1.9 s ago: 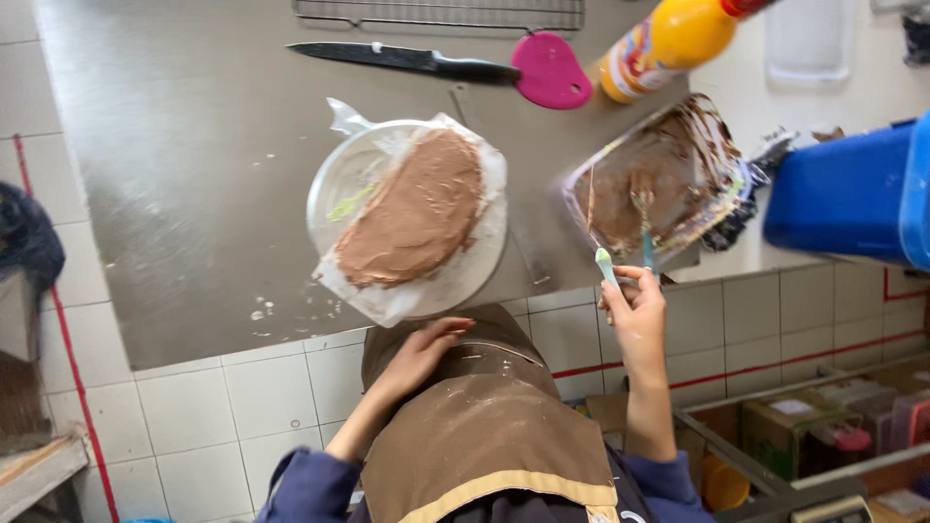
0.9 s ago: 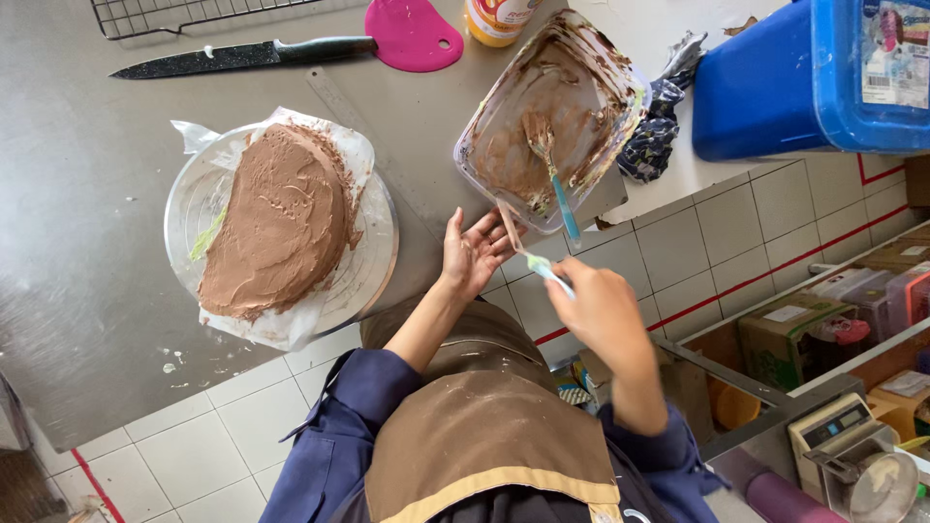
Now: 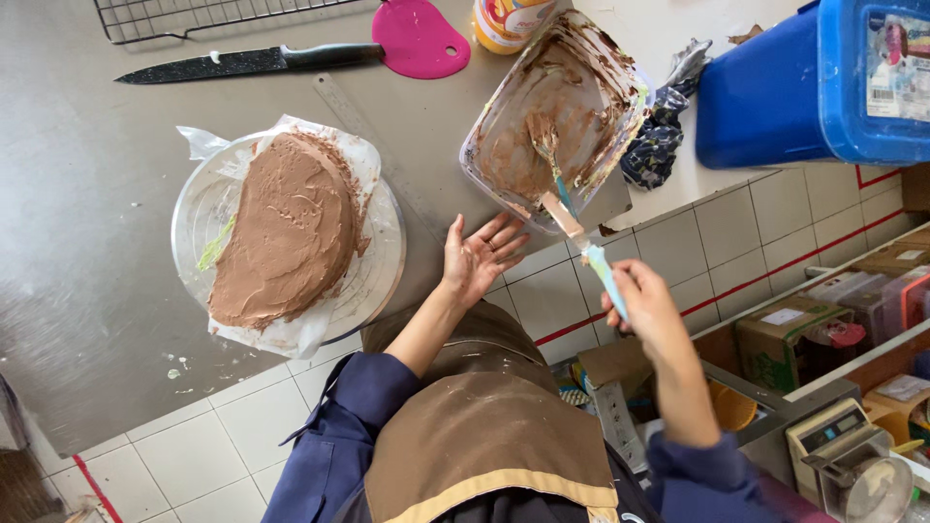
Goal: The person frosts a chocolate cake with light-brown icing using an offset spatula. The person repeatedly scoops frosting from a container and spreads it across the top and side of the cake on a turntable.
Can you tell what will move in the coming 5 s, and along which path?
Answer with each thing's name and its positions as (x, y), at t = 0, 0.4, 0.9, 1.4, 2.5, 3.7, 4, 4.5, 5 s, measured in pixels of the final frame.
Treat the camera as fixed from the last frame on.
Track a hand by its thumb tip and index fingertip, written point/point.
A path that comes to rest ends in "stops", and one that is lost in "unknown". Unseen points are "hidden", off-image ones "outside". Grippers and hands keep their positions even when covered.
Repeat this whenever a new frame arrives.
offset spatula with light-blue handle: (589, 250) (564, 232) (391, 202) (331, 244) (323, 308) (510, 238) (510, 229) (447, 247) (297, 117)
left hand: (459, 216)/(509, 214) (458, 212)/(513, 210) (402, 298)/(436, 285) (260, 353)/(300, 318) (260, 345)/(320, 314) (213, 331)/(280, 304) (213, 329)/(279, 305) (207, 325)/(275, 298) (214, 322)/(276, 291)
right hand: (618, 272)/(606, 271) (595, 249)/(578, 255) (427, 225)/(408, 201) (385, 250)/(353, 228) (385, 307)/(334, 287) (513, 268)/(513, 248) (500, 260)/(511, 247) (472, 283)/(461, 249) (311, 106)/(336, 87)

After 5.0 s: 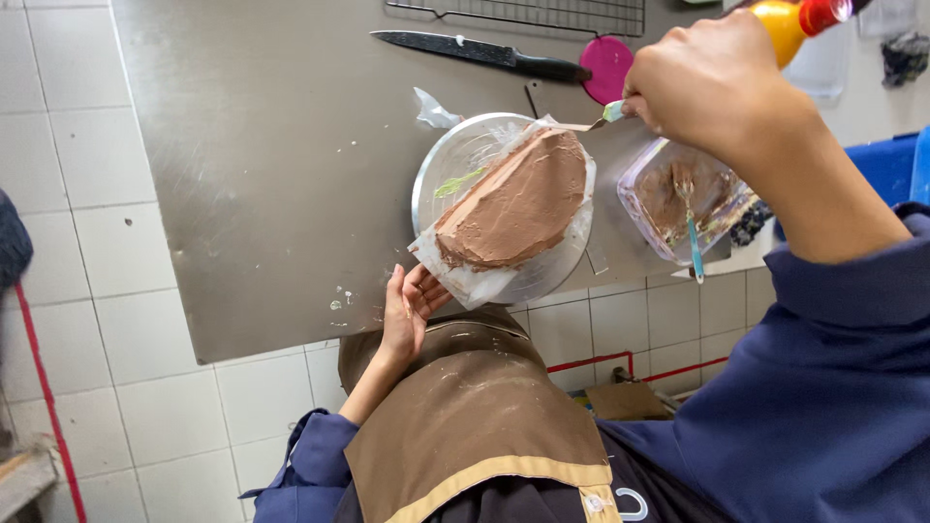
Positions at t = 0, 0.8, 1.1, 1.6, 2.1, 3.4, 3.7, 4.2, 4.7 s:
offset spatula with light-blue handle: (610, 113) (567, 126) (524, 166) (447, 229) (441, 252) (540, 269) (572, 277) (680, 225) (654, 255)
half-round frosted chocolate cake on parchment: (516, 199) (516, 199) (516, 199) (516, 199) (511, 205) (515, 213) (512, 218) (507, 237) (507, 237)
round metal cake turntable: (503, 208) (503, 208) (503, 208) (503, 208) (503, 213) (495, 214) (489, 216) (483, 233) (483, 233)
left hand: (395, 266)/(441, 254) (397, 264)/(445, 253) (396, 263)/(445, 251) (397, 265)/(445, 253) (386, 259)/(437, 245) (349, 209)/(391, 181) (339, 189)/(382, 161) (332, 167)/(361, 138) (434, 328)/(456, 313)
right hand: (638, 110)/(663, 102) (584, 117)/(609, 106) (560, 153)/(565, 150) (487, 229)/(496, 231) (498, 252)/(502, 241) (583, 296)/(590, 286) (618, 298)/(627, 289) (736, 253)/(729, 240) (664, 278)/(675, 267)

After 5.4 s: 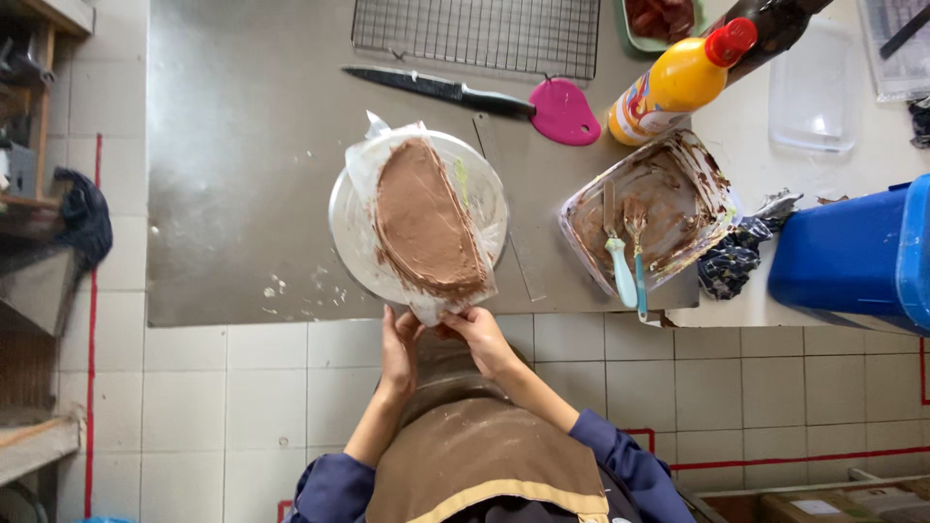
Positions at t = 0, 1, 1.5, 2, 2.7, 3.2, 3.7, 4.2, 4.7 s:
left hand: (385, 308)/(434, 308) (403, 301)/(437, 315) (404, 296)/(435, 296) (339, 218)/(336, 214) (350, 211)/(337, 207) (345, 213)/(330, 209) (338, 201)/(329, 204) (340, 200)/(332, 204) (343, 194)/(341, 197)
right hand: (445, 314)/(437, 315) (484, 292)/(478, 288) (503, 265)/(498, 265) (511, 269)/(500, 267) (490, 272)/(485, 272) (494, 269)/(490, 272) (499, 267)/(495, 270) stops

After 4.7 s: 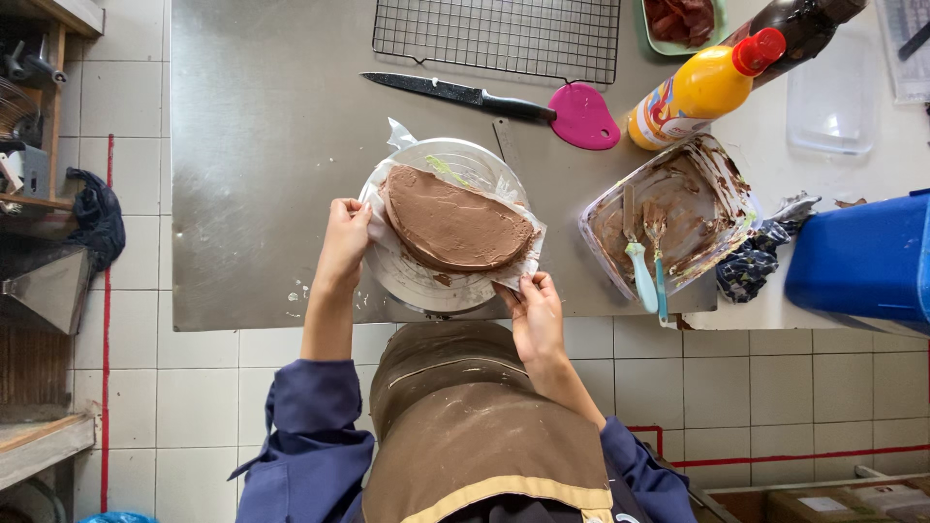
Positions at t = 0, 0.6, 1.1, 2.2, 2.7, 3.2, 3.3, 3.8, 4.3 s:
half-round frosted chocolate cake on parchment: (455, 221) (458, 219) (457, 220) (454, 222) (449, 225) (447, 229) (445, 229) (447, 240) (454, 250)
left hand: (367, 203)/(364, 206) (375, 184)/(372, 189) (361, 179)/(387, 180) (329, 181)/(395, 186) (326, 193)/(392, 181) (334, 207)/(389, 193) (347, 210)/(389, 194) (376, 212)/(401, 203) (377, 223)/(420, 214)
right hand: (526, 275)/(524, 276) (529, 275)/(510, 268) (552, 275)/(510, 262) (568, 246)/(506, 235) (567, 237)/(504, 233) (560, 237)/(506, 230) (556, 234)/(503, 227) (552, 238)/(507, 227) (576, 244)/(521, 231)

